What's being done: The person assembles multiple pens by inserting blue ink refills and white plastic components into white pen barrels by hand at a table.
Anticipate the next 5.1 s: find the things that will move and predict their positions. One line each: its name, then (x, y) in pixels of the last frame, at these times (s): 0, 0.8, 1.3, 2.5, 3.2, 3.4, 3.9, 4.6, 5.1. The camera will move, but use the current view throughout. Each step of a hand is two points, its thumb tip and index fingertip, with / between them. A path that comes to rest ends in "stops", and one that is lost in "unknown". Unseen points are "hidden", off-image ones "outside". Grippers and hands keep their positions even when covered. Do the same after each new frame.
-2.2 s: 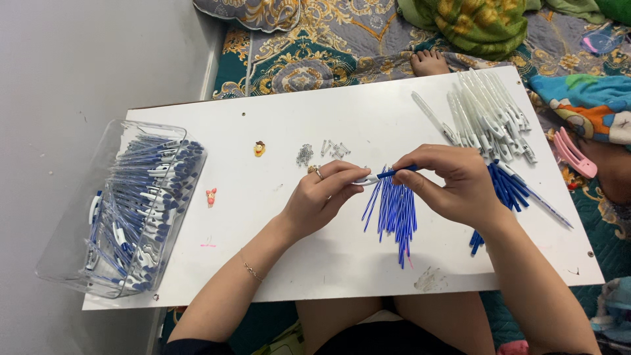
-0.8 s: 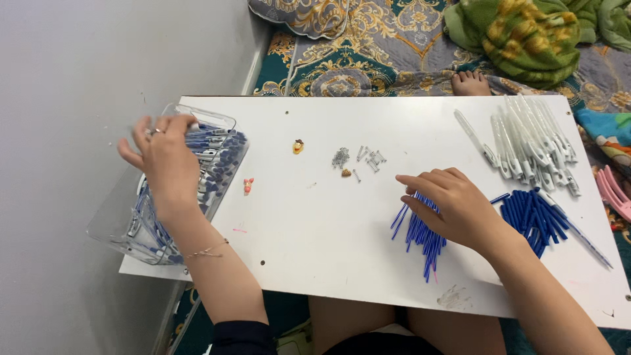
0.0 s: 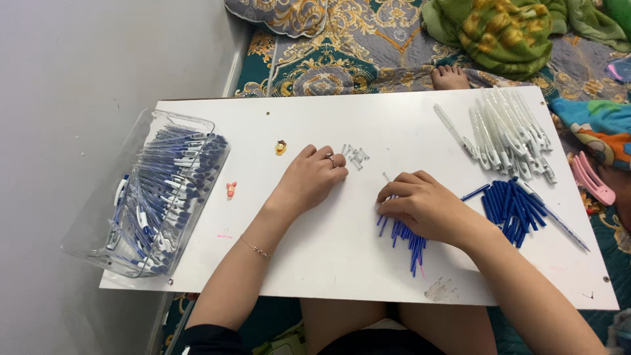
white and clear pen barrel: (455, 131) (455, 131) (455, 131) (448, 128) (416, 202) (398, 201) (367, 186) (370, 170) (384, 186)
blue ink refill: hidden hidden hidden (368, 161) (337, 147) (340, 148) (337, 128) hidden hidden
dark blue pen plunger: (476, 191) (476, 191) (476, 191) (476, 191) (476, 191) (476, 191) (465, 177) (450, 157) (404, 183)
left hand: (331, 174)/(338, 176) (361, 180)/(366, 175) (360, 181)/(365, 176) (375, 187)/(377, 180) (356, 163)/(355, 157) (359, 166)/(360, 159) (358, 166)/(366, 149) (363, 176)/(375, 166) (374, 190)/(393, 180)
right hand: (387, 214)/(380, 214) (390, 223)/(387, 223) (391, 224)/(388, 222) (453, 147)/(454, 133) (393, 194)/(397, 193) (390, 197)/(387, 200) (447, 187)/(438, 179) (454, 159)/(457, 153) (418, 175)/(408, 187)

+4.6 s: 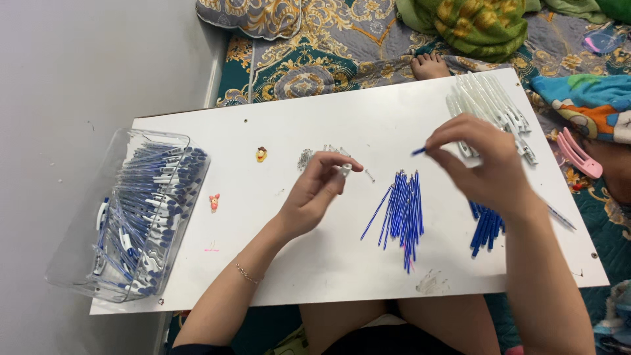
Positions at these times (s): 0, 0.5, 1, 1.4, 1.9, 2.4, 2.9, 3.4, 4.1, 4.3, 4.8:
white and clear pen barrel: (344, 171) (360, 186) (360, 188) (362, 185) (362, 184) (360, 187) (355, 182) (359, 187) (226, 127) (161, 153) hidden
dark blue pen plunger: (420, 151) (378, 181) hidden hidden hidden hidden (376, 178) (325, 158) (268, 136) hidden hidden
left hand: (340, 177)/(351, 166) (354, 190)/(370, 178) (356, 189)/(362, 180) (356, 190)/(362, 185) (356, 189)/(361, 182) (357, 193)/(362, 186) (352, 185)/(353, 178) (356, 191)/(360, 182) (252, 142)/(260, 130) (147, 173)/(161, 154) (272, 150)/(287, 142)
right hand: (428, 151)/(429, 145) (394, 171)/(385, 184) (390, 178)/(378, 189) (389, 177)/(370, 184) (392, 175)/(370, 181) (384, 180)/(371, 191) (389, 180)/(387, 170) (376, 183)/(374, 183) (373, 187)/(367, 166) (367, 191)/(358, 182) (373, 224)/(366, 221)

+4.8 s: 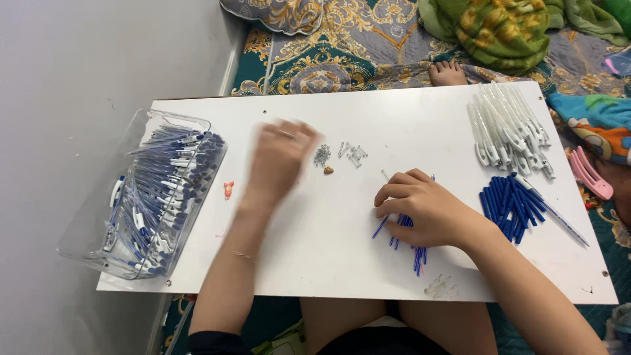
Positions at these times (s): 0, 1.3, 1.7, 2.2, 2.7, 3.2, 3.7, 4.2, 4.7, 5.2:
blue ink refill: (382, 225) (399, 162) (370, 153) (348, 143) (340, 135) (336, 138) (355, 138) hidden hidden hidden
white and clear pen barrel: hidden hidden hidden (450, 142) (381, 179) (381, 181) (377, 179) (361, 169) (378, 191) (380, 194)
dark blue pen plunger: hidden hidden hidden hidden hidden hidden hidden hidden (442, 178) (417, 192)
left hand: (293, 142)/(308, 135) (378, 177)/(390, 177) (376, 176)/(378, 177) (362, 162)/(362, 161) (358, 156)/(361, 153) (355, 157)/(356, 153) (374, 172)/(380, 157) (363, 170)/(372, 161) (389, 203)/(386, 184) (388, 201)/(392, 187)
right hand: (389, 224)/(382, 220) (422, 152)/(420, 136) (476, 155)/(500, 148) (444, 148)/(455, 141) (388, 193)/(384, 183) (390, 193)/(385, 185) (383, 195)/(375, 183) (484, 201)/(501, 207) (448, 170)/(447, 168) (425, 190)/(423, 188)

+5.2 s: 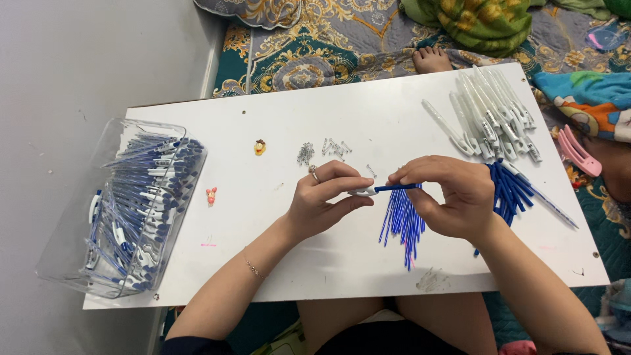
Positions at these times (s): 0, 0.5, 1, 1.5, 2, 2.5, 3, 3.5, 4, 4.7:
dark blue pen plunger: (396, 187) (384, 185) (384, 188) (382, 189) (371, 193) (372, 194) (371, 182) (379, 186) (377, 188) (380, 196)
left hand: (369, 197)/(372, 183) (368, 192)/(372, 181) (369, 195)/(371, 181) (369, 190)/(370, 180) (360, 184)/(362, 181) (362, 185)/(363, 184) (360, 179)/(362, 175) (365, 196)/(357, 173) (359, 196)/(346, 189) (359, 202)/(350, 197)
right hand: (405, 184)/(402, 183) (398, 181)/(388, 184) (399, 187)/(392, 189) (397, 197)/(389, 194) (381, 207)/(374, 206) (386, 211)/(379, 210) (387, 185)/(378, 182) (395, 181)/(384, 183) (383, 189)/(373, 183) (386, 192)/(364, 193)

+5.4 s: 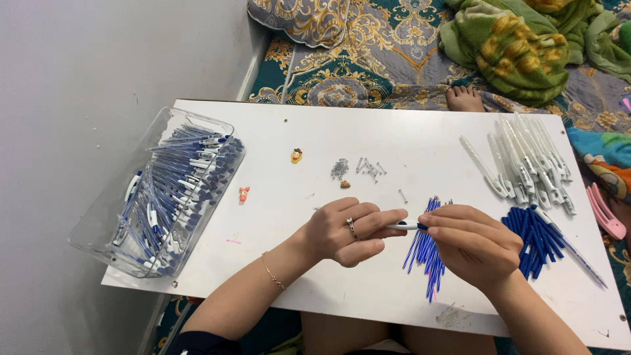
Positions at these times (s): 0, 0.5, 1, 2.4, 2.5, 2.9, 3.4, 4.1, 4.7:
white and clear pen barrel: (396, 226) (387, 231) (400, 217) (377, 203) (323, 139) (179, 152) hidden hidden hidden
dark blue pen plunger: (422, 227) (409, 239) (444, 222) (413, 211) (349, 142) (205, 155) hidden hidden hidden
left hand: (403, 231)/(368, 244) (350, 260)/(378, 236) (384, 214)/(330, 245) (358, 198)/(372, 214) (242, 144)/(312, 128) (158, 179)/(181, 150) (337, 171)/(342, 161) (396, 197)/(399, 189) (405, 207)/(411, 206)
right hand: (432, 227)/(430, 230) (416, 239)/(414, 236) (449, 219)/(454, 218) (434, 221)/(434, 216) (426, 213)/(424, 212) (399, 241)/(387, 236) (425, 241)/(417, 242) (419, 242)/(418, 243) (434, 195)/(431, 188)

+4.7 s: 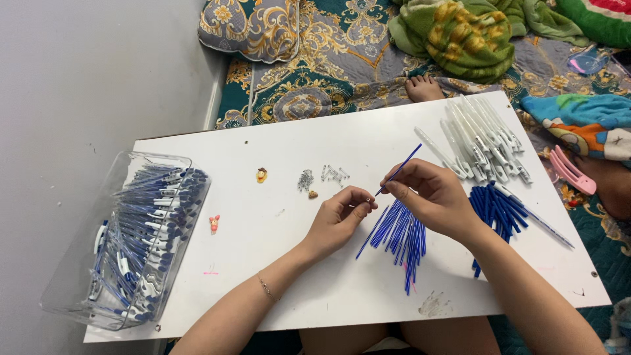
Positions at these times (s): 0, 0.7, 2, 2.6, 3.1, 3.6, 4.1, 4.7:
white and clear pen barrel: (439, 153) (429, 142) (391, 220) (353, 209) (326, 196) (340, 192) (360, 210) (363, 214)
blue ink refill: (398, 170) (360, 176) (319, 172) (309, 157) (321, 158) hidden hidden hidden
dark blue pen plunger: hidden hidden hidden hidden hidden (429, 175) (396, 205) (380, 210)
left hand: (369, 205)/(375, 202) (367, 204)/(369, 196) (335, 184)/(336, 179) (336, 188)/(342, 166) (327, 189)/(330, 180) (342, 199)/(349, 185) (365, 211)/(370, 203) (368, 215)/(374, 205)
right hand: (390, 188)/(386, 183) (432, 166)/(438, 145) (376, 218)/(378, 218) (383, 198)/(372, 194) (476, 207)/(487, 211) (433, 185)/(426, 178) (400, 207)/(399, 200) (388, 209)/(385, 208)

